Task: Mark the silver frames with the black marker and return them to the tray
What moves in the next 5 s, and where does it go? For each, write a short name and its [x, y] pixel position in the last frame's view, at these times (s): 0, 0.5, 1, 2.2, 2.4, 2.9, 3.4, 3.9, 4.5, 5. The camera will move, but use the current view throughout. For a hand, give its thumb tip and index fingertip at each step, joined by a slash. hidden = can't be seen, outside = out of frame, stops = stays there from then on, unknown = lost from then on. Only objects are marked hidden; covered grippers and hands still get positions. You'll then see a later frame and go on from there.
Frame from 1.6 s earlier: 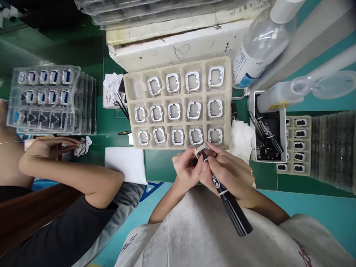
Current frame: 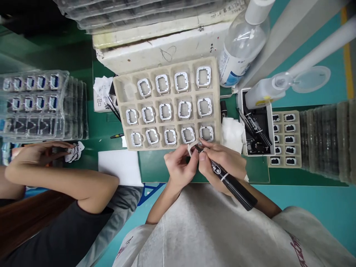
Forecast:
black marker: [227, 179] [231, 178] [231, 184] [247, 186] [245, 184] [246, 183] [244, 182] [242, 181] [241, 181] [246, 183]
silver frame: [194, 148] [192, 147] [192, 147] [170, 138] [151, 134] [161, 138] hidden hidden hidden [126, 92]
silver frame: [144, 88] [144, 88] [144, 88] [144, 88] [144, 88] [144, 88] [144, 88] [144, 88] [145, 86] [140, 106]
left hand: [199, 150]/[195, 156] [203, 148]/[197, 150] [200, 149]/[197, 151] [179, 137]/[178, 137] [162, 130]/[161, 131] [169, 136]/[171, 135] [130, 91]/[118, 84] [122, 85]/[125, 93] [150, 90]/[145, 84] [156, 104]/[149, 100]
right hand: [201, 153]/[196, 155] [202, 152]/[197, 154] [202, 157]/[197, 155] [211, 158]/[210, 163] [210, 159]/[209, 163] [211, 158]/[207, 168] [212, 157]/[213, 158] [212, 157]/[213, 156] [211, 158]/[213, 157] [214, 159]/[211, 162]

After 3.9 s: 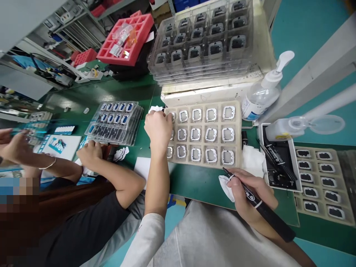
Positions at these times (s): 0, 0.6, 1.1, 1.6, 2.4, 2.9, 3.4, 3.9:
black marker: [260, 205] [259, 205] [264, 209] [251, 199] [248, 195] [247, 195] [249, 193] [247, 197]
silver frame: [184, 116] [183, 116] [185, 131] [216, 166] [217, 168] stops
left hand: [169, 114]/[169, 119] [185, 118]/[183, 114] [193, 130]/[187, 126] [224, 168]/[220, 169] [221, 169]/[218, 176] stops
right hand: [231, 178]/[232, 176] [230, 178]/[232, 177] [233, 180]/[230, 183] [225, 174]/[224, 175] [222, 173]/[221, 175] [224, 170]/[222, 173] [222, 170]/[222, 173] [224, 172]/[221, 172]

